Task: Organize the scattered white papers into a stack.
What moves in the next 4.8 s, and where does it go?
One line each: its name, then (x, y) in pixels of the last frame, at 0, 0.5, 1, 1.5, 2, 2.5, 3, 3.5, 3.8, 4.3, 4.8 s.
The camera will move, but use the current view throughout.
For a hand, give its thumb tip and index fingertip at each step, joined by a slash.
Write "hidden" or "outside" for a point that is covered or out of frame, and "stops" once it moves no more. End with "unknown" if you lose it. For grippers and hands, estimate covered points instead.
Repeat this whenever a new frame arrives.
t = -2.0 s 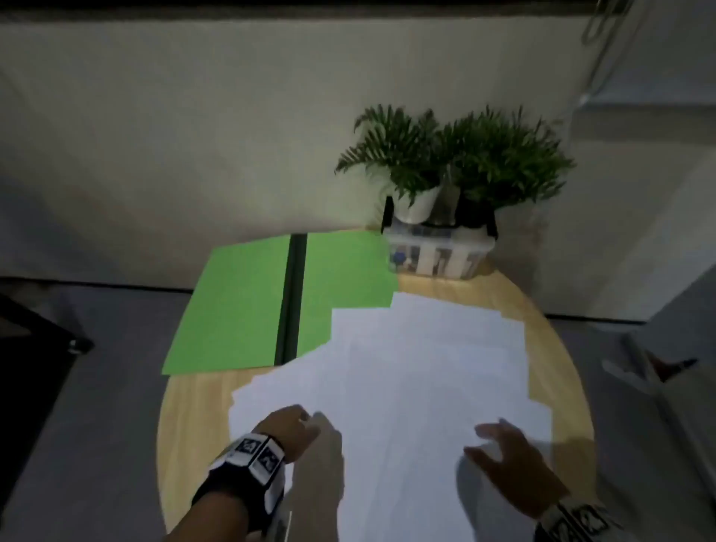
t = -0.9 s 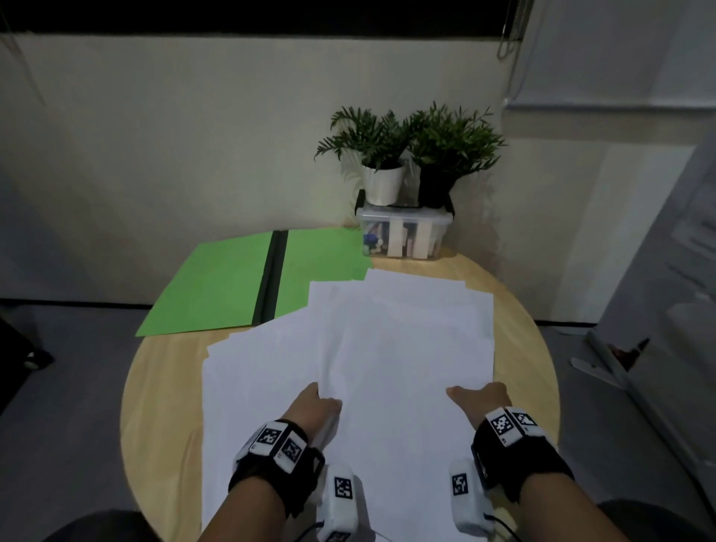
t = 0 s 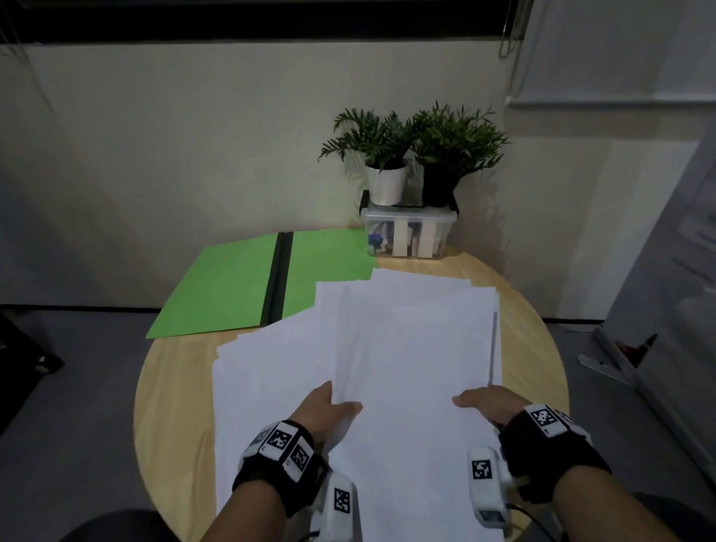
stack of white papers: (412, 402) (417, 403) (410, 400) (413, 376) (438, 389) (443, 376) (453, 394) (435, 396) (433, 394) (424, 381) (436, 315)
left hand: (361, 404)/(362, 391) (323, 399)/(295, 382) (321, 420)/(317, 422) (322, 410)/(317, 406) (349, 364)/(352, 372) (389, 392)/(392, 379) (316, 397)/(281, 365) (301, 402)/(274, 388) (307, 395)/(310, 377) (372, 372)/(372, 366) (355, 330)/(364, 318)
right hand: (445, 397)/(455, 397) (456, 401)/(464, 406) (455, 408)/(442, 403) (466, 381)/(455, 365) (481, 402)/(470, 400) (479, 388)/(468, 384) (491, 401)/(494, 396) (492, 402)/(486, 394) (489, 397)/(477, 390) (453, 394)/(448, 393) (487, 350)/(471, 331)

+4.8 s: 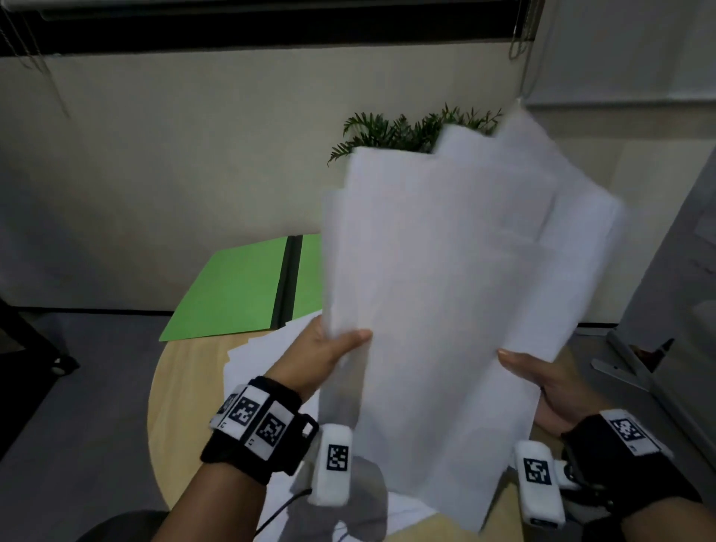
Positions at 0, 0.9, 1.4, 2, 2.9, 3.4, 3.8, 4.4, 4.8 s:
stack of white papers: (447, 318) (425, 318) (423, 353) (496, 326) (392, 324) (398, 315) (403, 307) (411, 295) (406, 319)
left hand: (367, 334)/(376, 322) (349, 343)/(344, 312) (347, 362)/(349, 324) (390, 297)/(399, 302) (324, 328)/(321, 310) unknown
right hand: (500, 354)/(484, 335) (468, 348)/(467, 336) (498, 403)/(480, 343) (477, 358)/(486, 337) (448, 391)/(446, 357) unknown

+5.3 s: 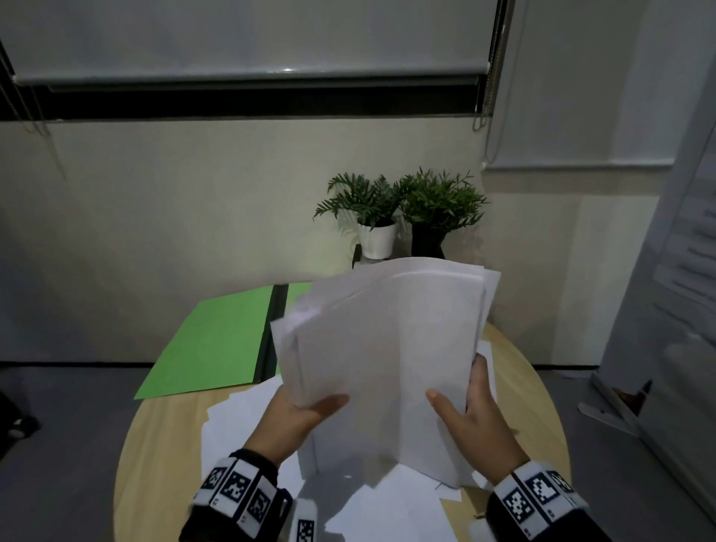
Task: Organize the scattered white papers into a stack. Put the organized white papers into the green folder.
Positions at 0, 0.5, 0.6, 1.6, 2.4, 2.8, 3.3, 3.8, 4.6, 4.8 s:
stack of white papers: (386, 369) (393, 409) (405, 432) (419, 440) (441, 451) (429, 456) (403, 460) (404, 464) (427, 464) (427, 462)
bunch of loose white sheets: hidden hidden hidden (286, 471) (279, 321) hidden hidden hidden hidden hidden
bunch of loose white sheets: hidden hidden hidden hidden hidden hidden (251, 447) (286, 463) (233, 347) (264, 309)
left hand: (345, 400)/(343, 375) (340, 400)/(337, 385) (328, 421)/(327, 408) (265, 472)/(252, 463) (230, 344)/(227, 335) (367, 438)/(362, 429) (268, 452)/(199, 476) (288, 461)/(268, 468) (216, 339)/(206, 342) (253, 298)/(248, 294)
right hand: (431, 390)/(450, 352) (434, 429)/(426, 412) (451, 446)/(442, 432) (481, 454)/(475, 457) (475, 469)/(472, 469) (472, 432)/(467, 435) (464, 474)/(461, 469) (448, 475)/(449, 472) (472, 484)/(474, 478) (465, 485)/(473, 483)

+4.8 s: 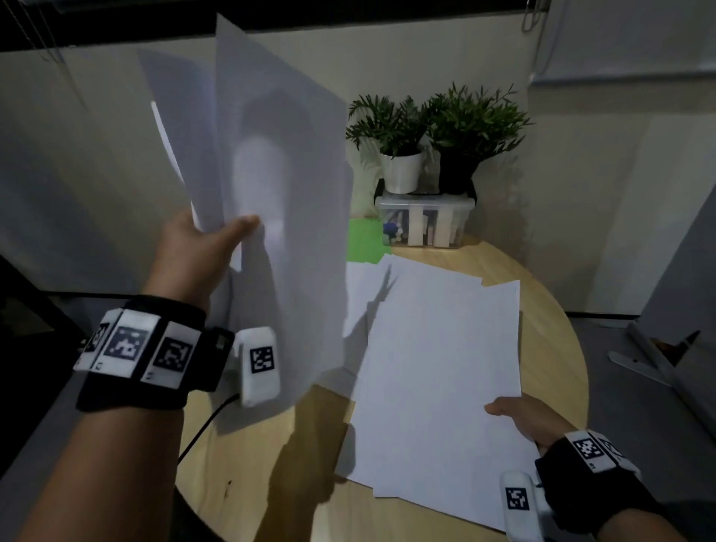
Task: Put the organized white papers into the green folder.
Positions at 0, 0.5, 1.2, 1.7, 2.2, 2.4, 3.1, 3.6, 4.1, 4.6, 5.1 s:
stack of white papers: (439, 391) (447, 401) (435, 385) (435, 378) (443, 387) (434, 392) (420, 391) (411, 222) (402, 278) (390, 303) (389, 327)
bunch of loose white sheets: (268, 229) (386, 393) hidden hidden hidden hidden hidden hidden hidden hidden hidden
left hand: (256, 217)/(250, 212) (366, 354)/(354, 352) (339, 329)/(295, 316) (353, 337)/(330, 332) (356, 399)/(357, 365) (361, 383)/(362, 383) (387, 386)/(384, 370) (346, 288)/(344, 278) (338, 303)/(328, 278) (344, 310)/(342, 295) (340, 329)/(337, 299)
right hand: (474, 413)/(483, 413) (505, 373)/(491, 383) (480, 397)/(477, 402) unknown

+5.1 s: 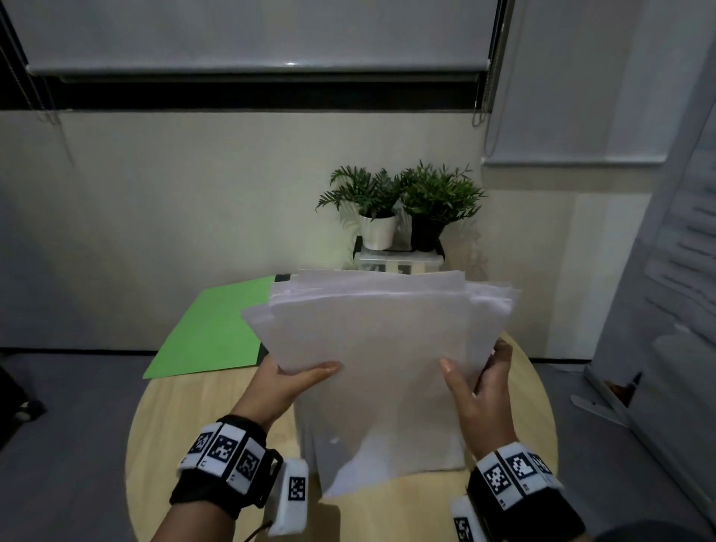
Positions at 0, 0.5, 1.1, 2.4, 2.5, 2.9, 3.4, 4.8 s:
stack of white papers: (380, 374) (396, 320) (396, 360) (396, 366) (394, 368) (402, 371) (403, 370) (390, 369)
left hand: (337, 377)/(330, 349) (340, 319)/(335, 311) (352, 367)/(346, 350) (353, 363)/(347, 352) (349, 333)/(337, 316) (322, 247)/(309, 241) (322, 246)/(293, 240) (355, 381)/(339, 355)
right hand: (438, 365)/(471, 333) (478, 306)/(474, 296) (460, 319)/(482, 319) (432, 383)/(441, 359) (431, 379)/(438, 364) (431, 389)/(439, 367) (431, 387)/(437, 366) (421, 399)/(430, 386)

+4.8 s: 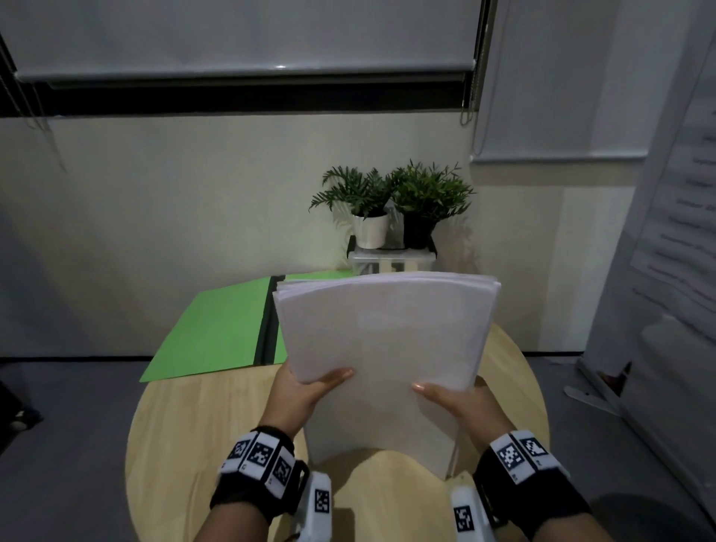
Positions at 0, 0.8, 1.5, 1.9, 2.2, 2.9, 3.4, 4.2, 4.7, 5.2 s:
stack of white papers: (384, 363) (387, 332) (377, 340) (378, 343) (375, 340) (375, 338) (369, 388) (381, 415) (386, 421) (391, 426)
green folder: (246, 324) (246, 324) (246, 324) (246, 324) (246, 324) (246, 324) (246, 324) (251, 362) (313, 413) (320, 426)
left hand: (350, 375)/(334, 351) (349, 351)/(336, 340) (343, 355)/(334, 349) (347, 358)/(330, 342) (334, 358)/(320, 338) (333, 357)/(315, 333) (337, 360)/(323, 349) (269, 411)/(238, 394) (308, 487)/(299, 432) (224, 458)/(176, 431)
right hand: (414, 391)/(423, 378) (442, 344)/(457, 329) (437, 352)/(442, 340) (426, 355)/(438, 341) (424, 357)/(435, 347) (416, 371)/(422, 359) (404, 388)/(411, 378) (423, 402)/(422, 390) (431, 400)/(441, 397) (436, 424)/(446, 418)

